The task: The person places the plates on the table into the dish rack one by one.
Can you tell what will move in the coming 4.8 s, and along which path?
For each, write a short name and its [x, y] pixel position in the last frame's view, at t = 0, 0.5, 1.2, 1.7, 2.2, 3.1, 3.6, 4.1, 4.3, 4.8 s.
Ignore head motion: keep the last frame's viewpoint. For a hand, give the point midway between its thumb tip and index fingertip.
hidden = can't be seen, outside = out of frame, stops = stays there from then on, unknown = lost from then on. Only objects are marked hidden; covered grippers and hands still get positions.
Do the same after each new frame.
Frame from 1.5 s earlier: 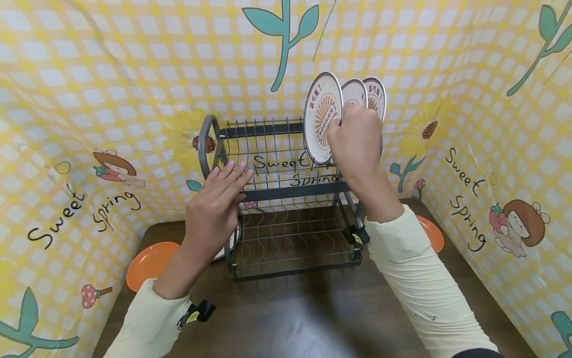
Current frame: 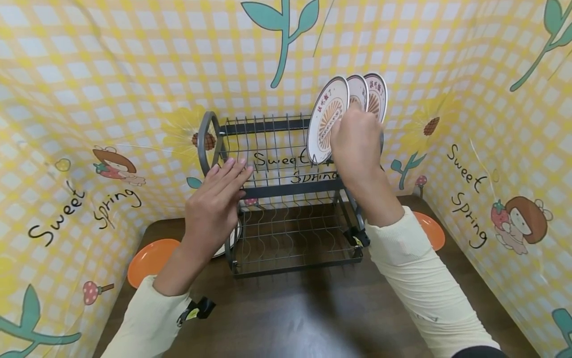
white patterned plate: [229, 238] [229, 238] [229, 238] [229, 238] [229, 238] [214, 231] [213, 232] [206, 233] [198, 229] [183, 226]
left hand: [239, 176] [239, 176] [239, 177] [238, 179] [181, 206] [188, 246] [187, 250] [182, 250] [175, 248] [153, 245]
right hand: [337, 120] [329, 121] [366, 157] [362, 173] stops

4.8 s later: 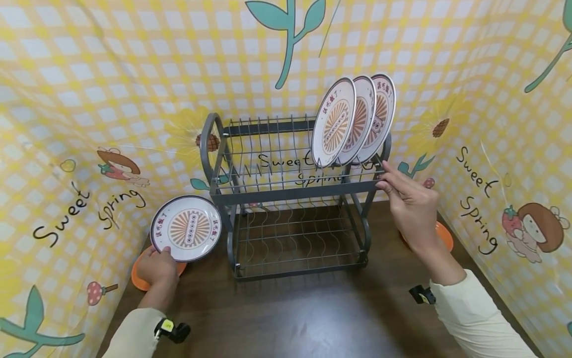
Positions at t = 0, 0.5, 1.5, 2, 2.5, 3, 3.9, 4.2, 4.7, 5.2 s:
white patterned plate: [186, 229] [171, 227] [165, 228] [183, 230] [196, 226] [214, 223] [262, 218] [272, 218] [288, 219] [294, 215]
left hand: [156, 246] [137, 244] [126, 235] [141, 231] [153, 228] [171, 224] [216, 219] [225, 218] [239, 216] [237, 208]
right hand: [367, 177] [366, 176] [367, 176] [368, 176] [367, 175] [368, 175] [369, 175] [358, 186] [321, 228] [329, 227]

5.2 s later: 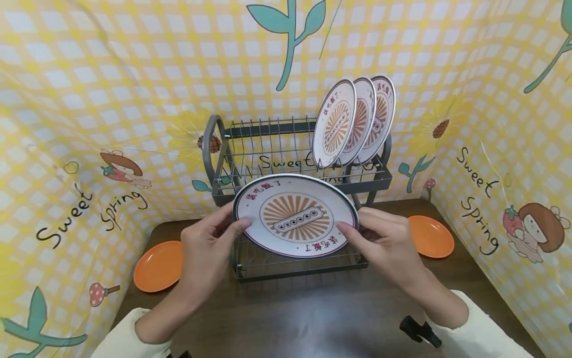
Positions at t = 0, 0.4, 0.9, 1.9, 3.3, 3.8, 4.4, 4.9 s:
white patterned plate: [296, 216] [325, 163] [340, 107] [316, 113] [316, 124] stops
left hand: [239, 209] [226, 182] [245, 179] stops
right hand: [331, 227] [353, 190] [363, 151] [329, 124] [322, 124] [319, 126] [316, 134] [389, 157]

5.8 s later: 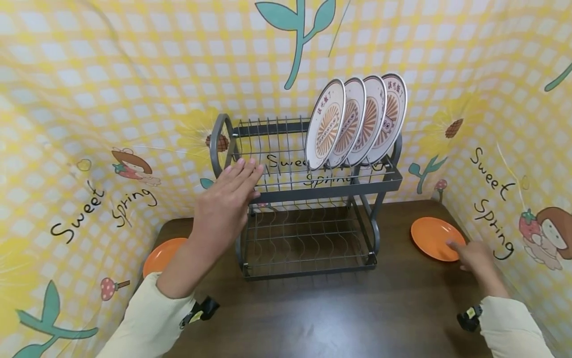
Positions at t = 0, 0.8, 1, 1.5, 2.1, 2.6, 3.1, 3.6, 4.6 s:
orange plate: [438, 239] [437, 240] [436, 241] [439, 237] [438, 233] [424, 237] [398, 242] [371, 244] [342, 185]
right hand: [442, 247] [438, 253] [441, 252] [448, 245] [445, 234] [432, 231] [408, 233] [389, 237] [365, 194]

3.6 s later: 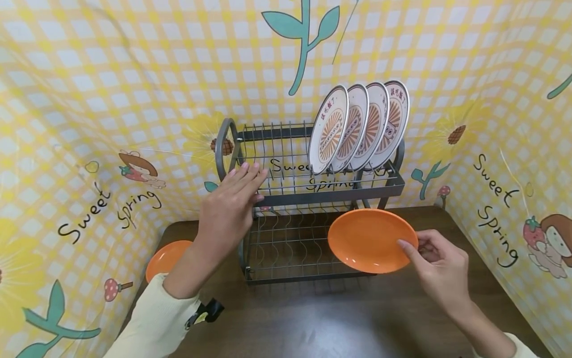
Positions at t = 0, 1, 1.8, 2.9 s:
orange plate: [373, 241] [342, 187] [337, 98] hidden
right hand: [391, 241] [368, 197] [357, 118] unknown

